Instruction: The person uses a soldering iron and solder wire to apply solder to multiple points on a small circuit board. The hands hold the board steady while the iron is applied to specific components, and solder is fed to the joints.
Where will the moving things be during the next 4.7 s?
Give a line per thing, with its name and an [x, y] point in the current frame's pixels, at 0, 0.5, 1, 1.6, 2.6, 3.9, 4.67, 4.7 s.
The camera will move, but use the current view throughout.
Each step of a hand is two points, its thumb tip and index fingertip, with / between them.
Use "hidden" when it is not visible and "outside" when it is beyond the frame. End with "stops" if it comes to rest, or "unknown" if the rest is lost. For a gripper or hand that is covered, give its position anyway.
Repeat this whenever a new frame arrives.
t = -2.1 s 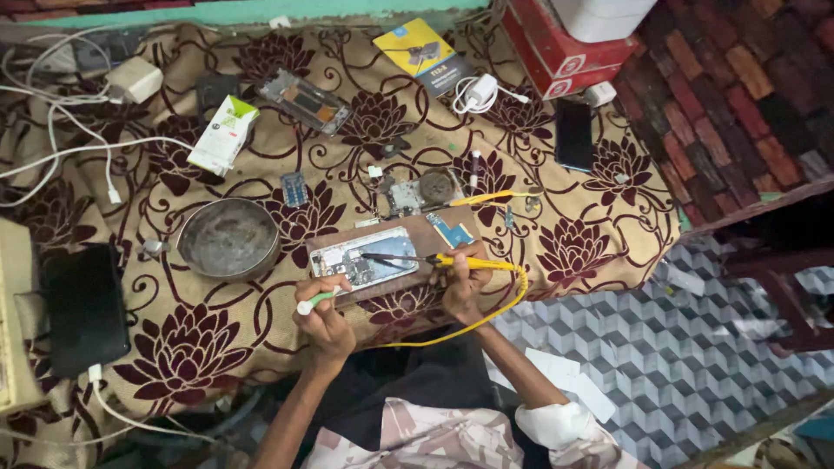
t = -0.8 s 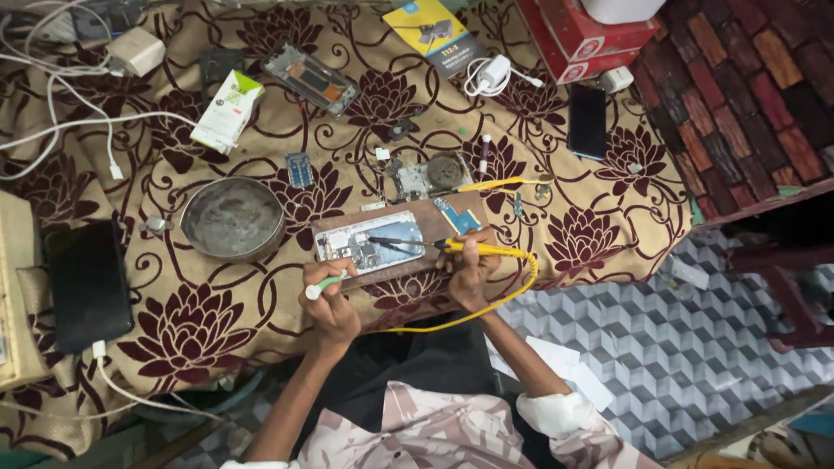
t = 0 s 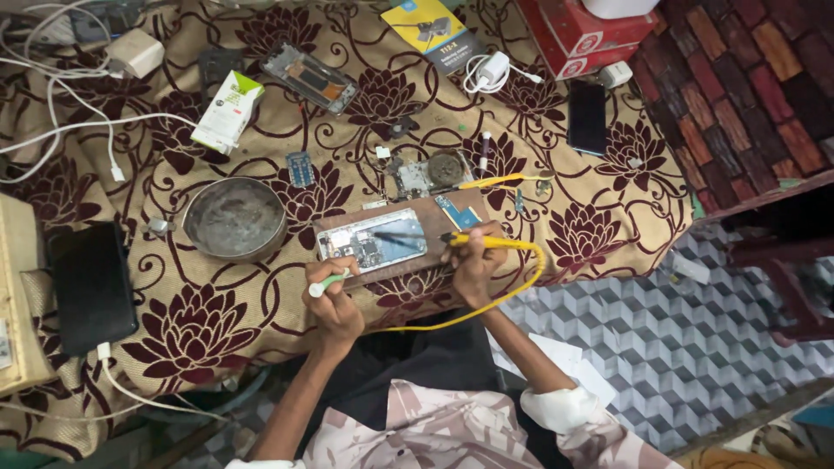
yellow soldering iron: [460, 240] [507, 168] [503, 160] [510, 141] [512, 171] [456, 243] stops
right hand: [477, 230]/[469, 234] [514, 158]/[510, 169] [507, 144]/[504, 154] [498, 136]/[502, 140] [534, 160]/[516, 168] [475, 240]/[463, 238] stops

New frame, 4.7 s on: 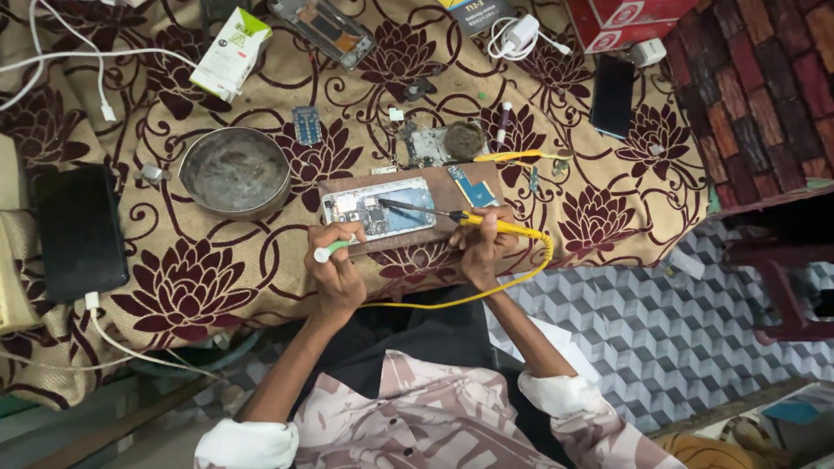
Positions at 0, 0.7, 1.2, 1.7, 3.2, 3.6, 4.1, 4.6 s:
yellow soldering iron: [470, 219] [467, 223] [464, 225] [460, 218] [526, 164] [514, 142] [525, 134] [521, 128]
right hand: [492, 218]/[480, 215] [488, 217]/[475, 219] [483, 221]/[476, 222] [476, 209]/[473, 220] [541, 149]/[529, 164] [524, 125]/[517, 145] [529, 122]/[527, 136] [518, 115]/[520, 127]

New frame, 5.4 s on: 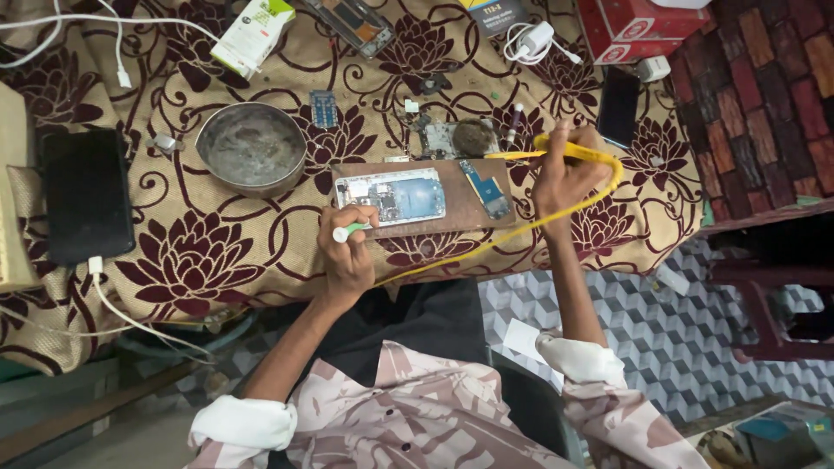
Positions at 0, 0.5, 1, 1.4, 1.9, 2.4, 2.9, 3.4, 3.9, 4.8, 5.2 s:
yellow soldering iron: [547, 143] [504, 199] [477, 216] stops
right hand: [564, 120]/[552, 137] [528, 188]/[506, 191] [497, 216]/[485, 212] stops

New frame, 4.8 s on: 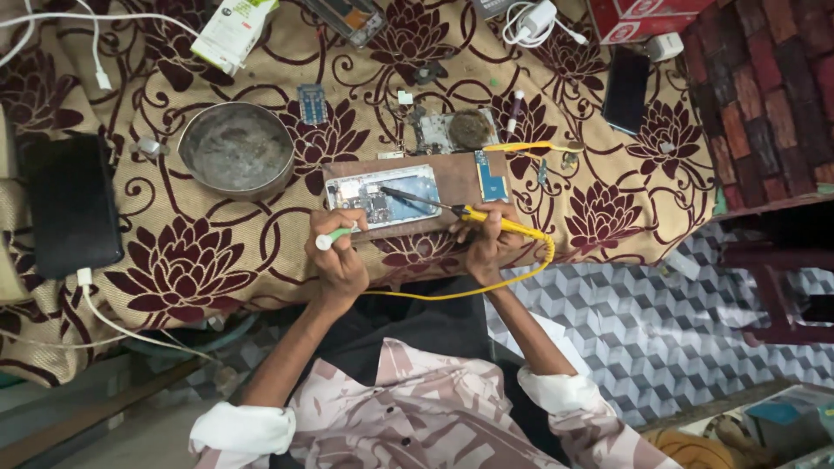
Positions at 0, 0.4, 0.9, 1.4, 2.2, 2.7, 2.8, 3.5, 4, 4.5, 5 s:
yellow soldering iron: [473, 214] [472, 213] [472, 211] [472, 212] [440, 173] [454, 171] [454, 169] [446, 169] [446, 166] [463, 182] [488, 192]
right hand: [495, 211]/[480, 207] [497, 212]/[482, 207] [495, 212]/[483, 208] [493, 209]/[481, 210] [437, 163]/[440, 176] [462, 150]/[461, 174] [463, 147]/[459, 175] [435, 153]/[448, 171] [435, 151]/[449, 164] [478, 162]/[477, 181] [515, 176]/[502, 191]

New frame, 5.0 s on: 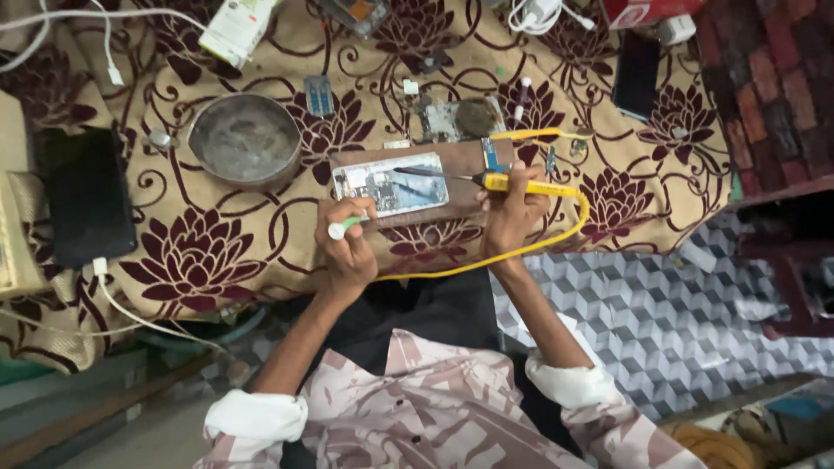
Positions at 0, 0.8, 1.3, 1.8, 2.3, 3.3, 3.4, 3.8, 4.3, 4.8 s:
yellow soldering iron: [495, 181] [489, 192] [484, 195] [481, 199] [482, 198] [478, 200] [472, 194] [454, 163] [448, 154] [455, 163]
right hand: [522, 164]/[509, 179] [518, 181]/[507, 189] [512, 187]/[504, 193] [512, 192]/[502, 197] [516, 191]/[501, 194] [505, 191]/[496, 197] [496, 187]/[491, 194] [457, 143]/[466, 162] [433, 132]/[460, 153] [449, 146]/[445, 143]

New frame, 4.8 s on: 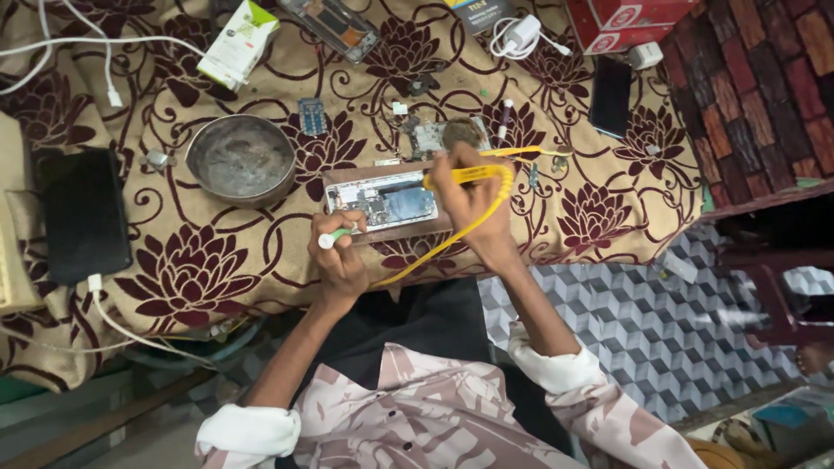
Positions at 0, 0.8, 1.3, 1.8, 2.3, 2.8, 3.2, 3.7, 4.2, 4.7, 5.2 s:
yellow soldering iron: [440, 180] [449, 186] [505, 169] [510, 179] [473, 193] [457, 210] [451, 213] [458, 209] [473, 199] [470, 202] [463, 209]
right hand: [434, 164]/[430, 162] [461, 167]/[457, 187] [528, 162]/[512, 174] [524, 167]/[521, 182] [488, 186]/[480, 188] [466, 205]/[461, 205] [459, 210]/[457, 210] [465, 203]/[466, 209] [489, 183]/[482, 194] [487, 185]/[479, 202] [480, 191]/[476, 208]

